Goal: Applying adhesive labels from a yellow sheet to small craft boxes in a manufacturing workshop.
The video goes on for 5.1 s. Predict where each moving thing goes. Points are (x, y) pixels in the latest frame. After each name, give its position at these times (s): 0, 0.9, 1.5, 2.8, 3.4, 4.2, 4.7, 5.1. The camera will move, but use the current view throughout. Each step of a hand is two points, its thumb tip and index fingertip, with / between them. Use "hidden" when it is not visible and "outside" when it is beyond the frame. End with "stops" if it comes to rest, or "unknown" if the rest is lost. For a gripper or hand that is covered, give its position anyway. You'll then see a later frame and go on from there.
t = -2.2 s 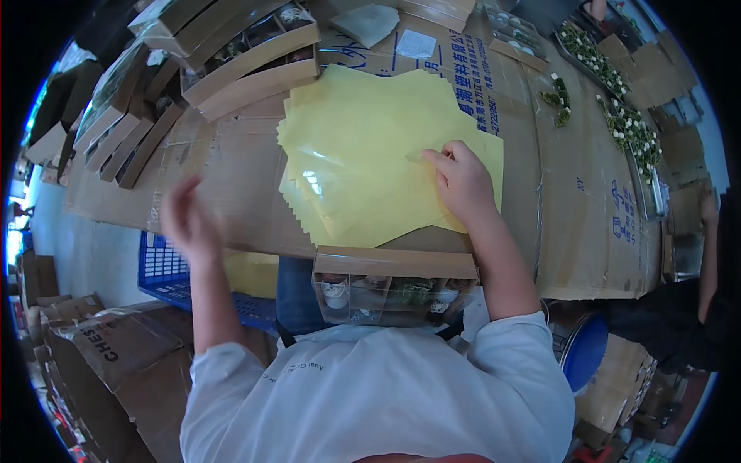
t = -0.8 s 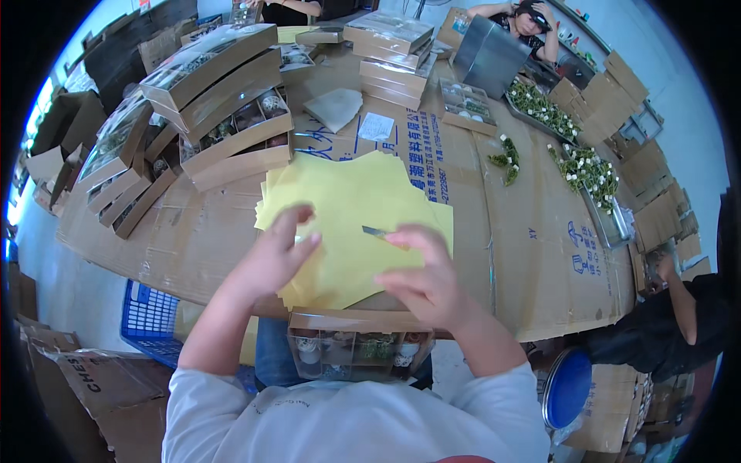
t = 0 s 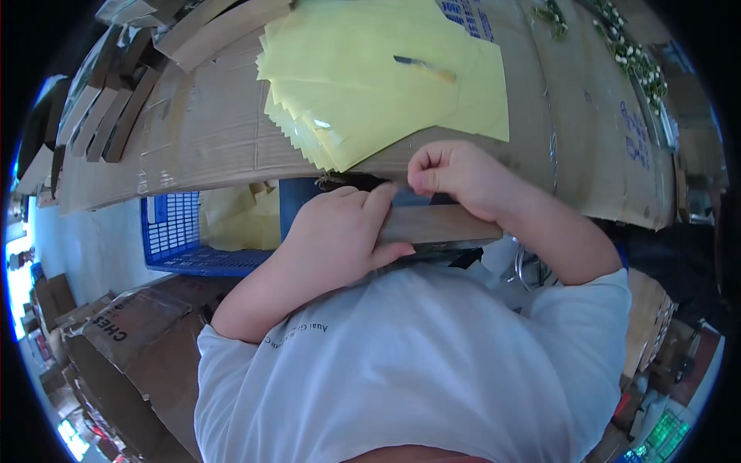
clear-lidded craft box: (419, 231) (416, 197) (400, 200) (402, 203) (421, 214) (430, 226) (398, 210) (398, 210)
small blade with taped handle: (425, 68) (416, 68) (408, 61) (426, 56) (426, 56) (426, 56) (412, 49) (403, 76)
left hand: (404, 252)/(384, 204) (339, 245)/(326, 201) (380, 54)/(381, 45) (373, 174)/(372, 151) (410, 203)/(393, 150) (407, 240)/(432, 186) (314, 237)/(308, 225) (370, 99)/(375, 69)
right hand: (410, 184)/(410, 185) (414, 96)/(417, 86) (422, 74)/(412, 58) (435, 160)/(408, 90) (418, 131)/(421, 133) (422, 189)/(423, 189) (421, 63)/(416, 52) (411, 80)/(407, 74)

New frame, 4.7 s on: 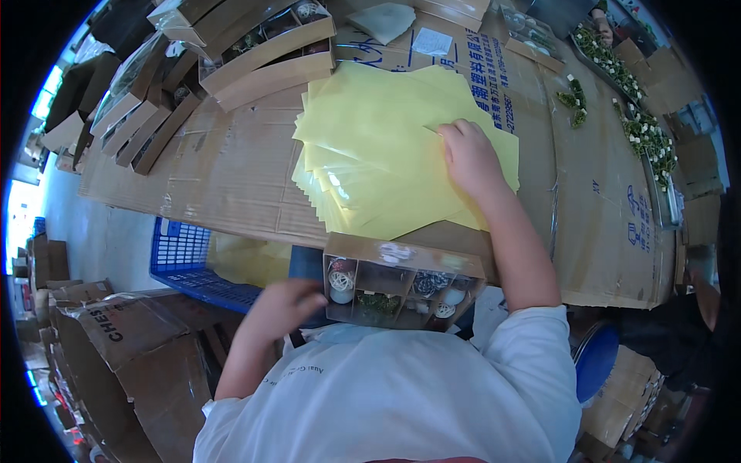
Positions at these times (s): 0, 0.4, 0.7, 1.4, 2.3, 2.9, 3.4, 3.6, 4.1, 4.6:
clear-lidded craft box: (401, 285) (401, 285) (401, 285) (401, 285) (417, 313) (415, 328) (425, 297) (413, 293) (402, 270) (402, 270)
small blade with taped handle: (438, 132) (425, 157) (419, 161) (416, 164) (431, 171) (431, 171) (431, 171) (431, 171) (427, 139) (442, 121)
left hand: (320, 297)/(315, 283) (391, 176)/(401, 147) (393, 184)/(398, 152) (349, 170)/(387, 177) (393, 321)/(383, 282) (373, 347)/(408, 307) (376, 326)/(375, 291) (363, 317)/(359, 270) (309, 196)/(325, 198) (406, 109)/(414, 105)
right hand: (444, 144)/(442, 132) (432, 159)/(430, 153) (425, 163)/(423, 160) (425, 165)/(424, 155) (413, 277)/(415, 272) (397, 300)/(407, 296) (408, 314)/(413, 293) (434, 244)/(424, 227) (443, 151)/(444, 144) (456, 147)/(449, 125)

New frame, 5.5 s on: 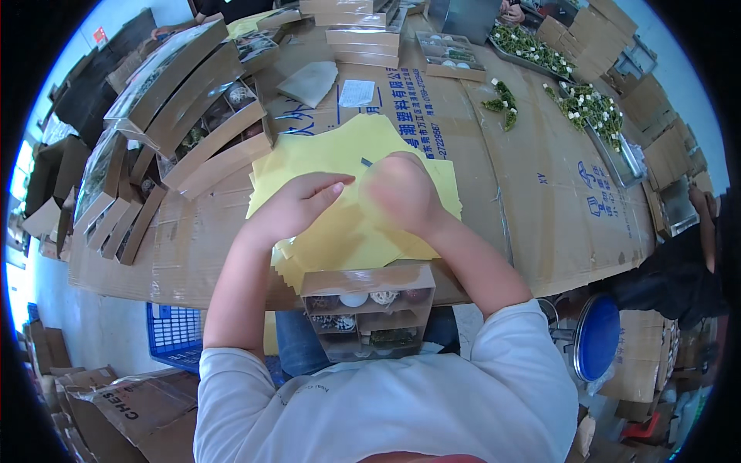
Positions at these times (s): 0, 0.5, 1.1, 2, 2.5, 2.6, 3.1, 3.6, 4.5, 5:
clear-lidded craft box: (368, 315) (370, 326) (380, 332) (392, 339) (376, 344) (368, 344) (63, 222) (87, 170) (104, 153) (92, 166)
left hand: (343, 185)/(347, 177) (361, 316)/(345, 293) (375, 332)/(350, 310) (372, 349)/(398, 313) (356, 360)/(345, 324) (351, 357)/(336, 323) (66, 310)/(64, 296) (75, 189)/(74, 195) (99, 154)/(96, 152) (91, 205)/(93, 193)
right hand: (368, 196)/(367, 183) (389, 316)/(370, 267) (362, 276)/(360, 280) (381, 297)/(385, 300) (365, 322)/(378, 320) (369, 340)/(377, 324) (463, 163)/(448, 168) (453, 171)/(442, 179) (445, 176)/(435, 187) (438, 182)/(429, 190)

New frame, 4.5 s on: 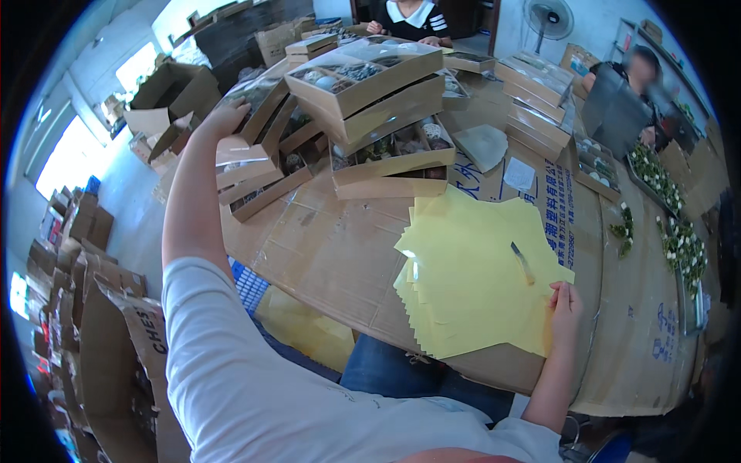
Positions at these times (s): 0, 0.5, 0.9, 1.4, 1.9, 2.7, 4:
clear-lidded craft box: (252, 104) (244, 111) stops
left hand: (251, 103)/(246, 99) (233, 148)/(238, 137) (319, 263)/(316, 256) (320, 266)/(319, 259) (318, 265)/(319, 260) (311, 269)/(314, 266) (310, 273)/(312, 269)
right hand: (564, 283)/(551, 289) (558, 287)/(548, 290) (555, 291)/(549, 292) (551, 288)/(543, 296) (562, 281)/(549, 296) (570, 286)/(556, 300) (578, 336)/(560, 328)

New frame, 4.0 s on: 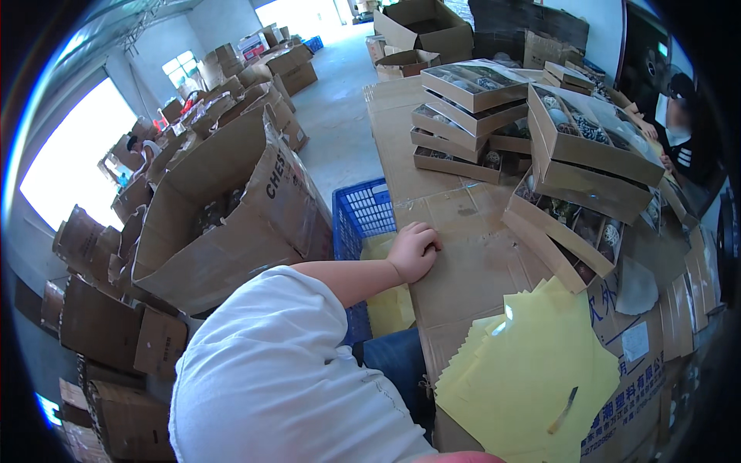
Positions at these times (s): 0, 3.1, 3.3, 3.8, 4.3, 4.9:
right hand: outside outside/(539, 461) outside/(539, 461) outside (535, 439)/(533, 434) (687, 305)/(712, 282)

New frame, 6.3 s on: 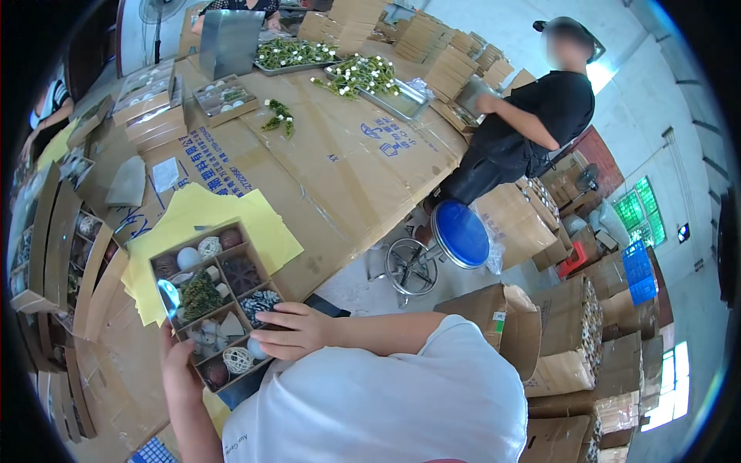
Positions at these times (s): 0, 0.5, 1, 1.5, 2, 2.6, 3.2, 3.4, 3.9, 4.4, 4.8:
clear-lidded craft box: (218, 307) (255, 335) (262, 311) (242, 325) (242, 325) (242, 325) (253, 323) (262, 317) (267, 312) (268, 321) (272, 327)
small blade with taped handle: (214, 230) (214, 230) (214, 230) (210, 233) (208, 279) (204, 273) stops
left hand: (185, 338)/(179, 308) (242, 375)/(227, 335) (273, 329)/(256, 325) (189, 306)/(183, 288) (213, 317)/(208, 294) (184, 300)/(174, 288) (245, 356)/(233, 322) (251, 347)/(236, 310) (263, 339)/(241, 327) (254, 355)/(245, 313) (256, 365)/(238, 332)
right hand: (273, 347)/(266, 345) (264, 326)/(250, 294) (277, 299)/(283, 296) (224, 240)/(212, 230) (222, 277)/(204, 278) (211, 283)/(192, 260) (281, 294)/(235, 265) (298, 307)/(243, 274) (237, 294)/(233, 291) (241, 313)/(244, 315) (250, 324)/(255, 323)

